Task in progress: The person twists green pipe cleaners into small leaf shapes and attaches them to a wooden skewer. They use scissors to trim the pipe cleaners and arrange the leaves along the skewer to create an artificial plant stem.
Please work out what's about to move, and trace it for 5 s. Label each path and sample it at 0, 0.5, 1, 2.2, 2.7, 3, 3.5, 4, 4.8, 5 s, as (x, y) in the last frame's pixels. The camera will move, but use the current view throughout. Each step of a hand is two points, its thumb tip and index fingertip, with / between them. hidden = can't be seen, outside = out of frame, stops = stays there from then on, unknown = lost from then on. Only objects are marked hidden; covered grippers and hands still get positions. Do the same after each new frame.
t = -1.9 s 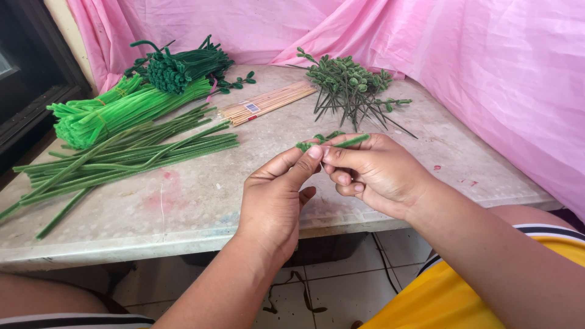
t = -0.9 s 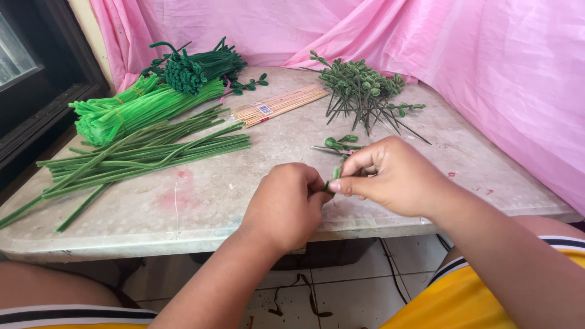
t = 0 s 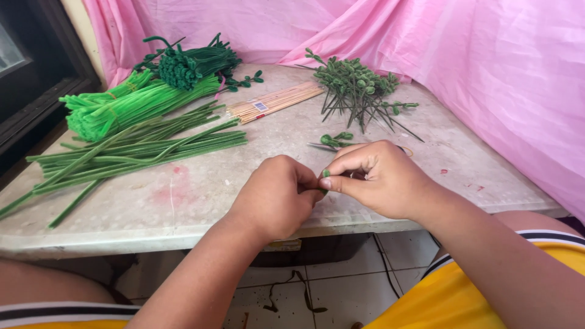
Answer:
green pipe cleaner leaf: (324, 181) (323, 171) (323, 176) (311, 178) (308, 183) (298, 184) (331, 143) stops
bunch of olive green pipe cleaners: (137, 152) (137, 152) (137, 152) (137, 152) (137, 152) (137, 152) (137, 152) (135, 150) (121, 137) (121, 132)
left hand: (314, 194)/(324, 196) (329, 177)/(337, 178) (326, 181)/(326, 184) (305, 194)/(309, 195) (308, 189)/(313, 190) (288, 188)/(300, 186) (219, 165)/(220, 160) (218, 153)/(220, 150) (199, 131)/(195, 101) (223, 127)/(217, 112)
right hand: (324, 182)/(319, 183) (328, 162)/(324, 160) (324, 163)/(339, 184) (324, 187)/(310, 145) (321, 186)/(319, 199) (308, 190)/(303, 200) (342, 155)/(342, 141) (318, 180)/(312, 171) (329, 167)/(328, 166) (329, 162)/(325, 164)

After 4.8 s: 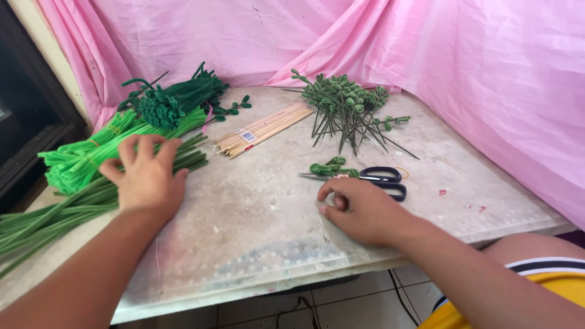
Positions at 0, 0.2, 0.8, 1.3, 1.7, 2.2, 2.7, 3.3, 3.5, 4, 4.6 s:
green pipe cleaner leaf: (352, 173) (352, 173) (352, 173) (352, 173) (352, 173) (352, 173) (344, 178) (345, 188) (354, 182) (353, 179) (353, 177)
wooden skewer: hidden hidden (213, 148) (146, 142) (145, 179) (255, 255) (269, 264) (273, 271) (276, 273) (280, 268) (293, 266)
left hand: (185, 177)/(179, 147) (210, 170)/(203, 155) (199, 156)/(204, 158) (67, 152)/(73, 157) outside (246, 159)/(243, 142) (263, 205)/(268, 194) (251, 195)/(258, 184) (254, 195)/(261, 184) (263, 190)/(269, 180) (280, 187)/(286, 178)
right hand: (322, 209)/(321, 207) (321, 203)/(318, 204) (322, 202)/(321, 204) (319, 203)/(319, 204) (319, 203)/(318, 205) (350, 180)/(351, 154) (338, 192)/(344, 193) (323, 199)/(325, 185) (334, 192)/(331, 177) (359, 189)/(342, 178) (354, 187)/(356, 172)

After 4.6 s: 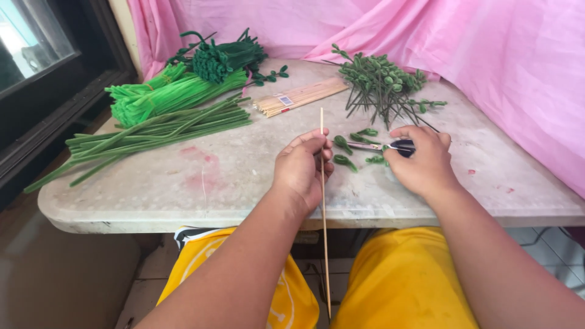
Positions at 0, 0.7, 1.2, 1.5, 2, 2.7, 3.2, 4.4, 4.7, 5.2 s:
green pipe cleaner leaf: (386, 149) (393, 145) (398, 139) (401, 137) (369, 125) (374, 136) (370, 127) (363, 122) (365, 121) (397, 48)
wooden skewer: (324, 212) (325, 204) (322, 204) (322, 208) (321, 215) (322, 225) (326, 225) (328, 223) (332, 217) (303, 179)
left hand: (322, 139)/(328, 131) (323, 135)/(325, 130) (322, 134)/(324, 131) (333, 139)/(334, 136) (344, 134)/(360, 133) (368, 150)/(369, 156) (367, 144)/(368, 152) (356, 143)/(369, 146) (357, 143)/(372, 154) (384, 66)/(396, 77)
right hand: (389, 153)/(392, 140) (388, 153)/(391, 144) (403, 142)/(402, 134) (401, 146)/(402, 135) (370, 127)/(371, 123) (380, 142)/(375, 143) (374, 133)/(370, 132) (364, 128)/(362, 124) (361, 124)/(360, 123) (396, 51)/(394, 59)

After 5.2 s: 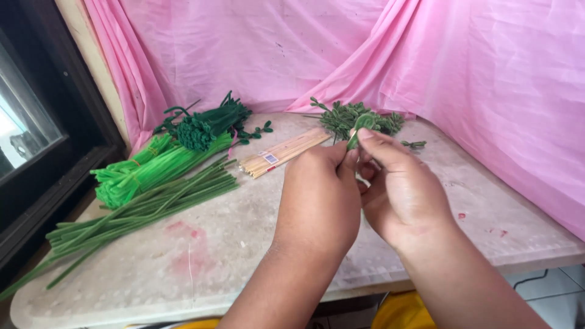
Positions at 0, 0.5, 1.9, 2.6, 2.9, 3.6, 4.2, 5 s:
green pipe cleaner leaf: (361, 127) (352, 101) (315, 206) (307, 198) (307, 197) (308, 198) (313, 201) (313, 204)
wooden skewer: (287, 263) (234, 224) (219, 254) (213, 250) (222, 242) (214, 247) (220, 248) (217, 252)
left hand: (350, 150)/(364, 156) (343, 123)/(342, 164) (298, 218)/(305, 215) (294, 210)/(302, 212) (293, 207)/(301, 210) (294, 208)/(300, 215) (299, 212)/(303, 212) (299, 217)/(304, 219)
right hand: (360, 131)/(360, 137) (352, 111)/(358, 115) (311, 214)/(310, 211) (304, 204)/(312, 216) (303, 203)/(308, 212) (306, 205)/(308, 214) (316, 210)/(312, 212) (318, 212)/(314, 214)

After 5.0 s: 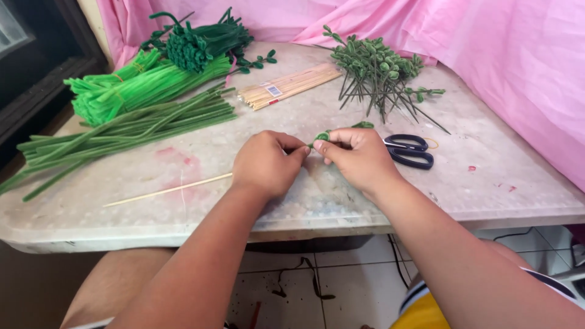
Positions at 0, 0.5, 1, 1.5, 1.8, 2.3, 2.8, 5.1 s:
left hand: (305, 150)/(310, 154) (300, 154)/(307, 153) (302, 150)/(308, 151) (305, 150)/(312, 151) (305, 146)/(311, 149) (306, 135)/(310, 140) (303, 137)/(308, 142) (303, 139)/(309, 146)

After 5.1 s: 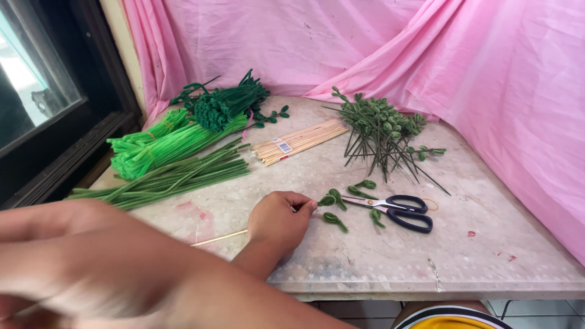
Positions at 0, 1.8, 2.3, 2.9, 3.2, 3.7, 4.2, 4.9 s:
strip of green floral tape: hidden hidden (356, 250) (334, 276) (352, 263) (359, 271) (374, 266) (370, 256)

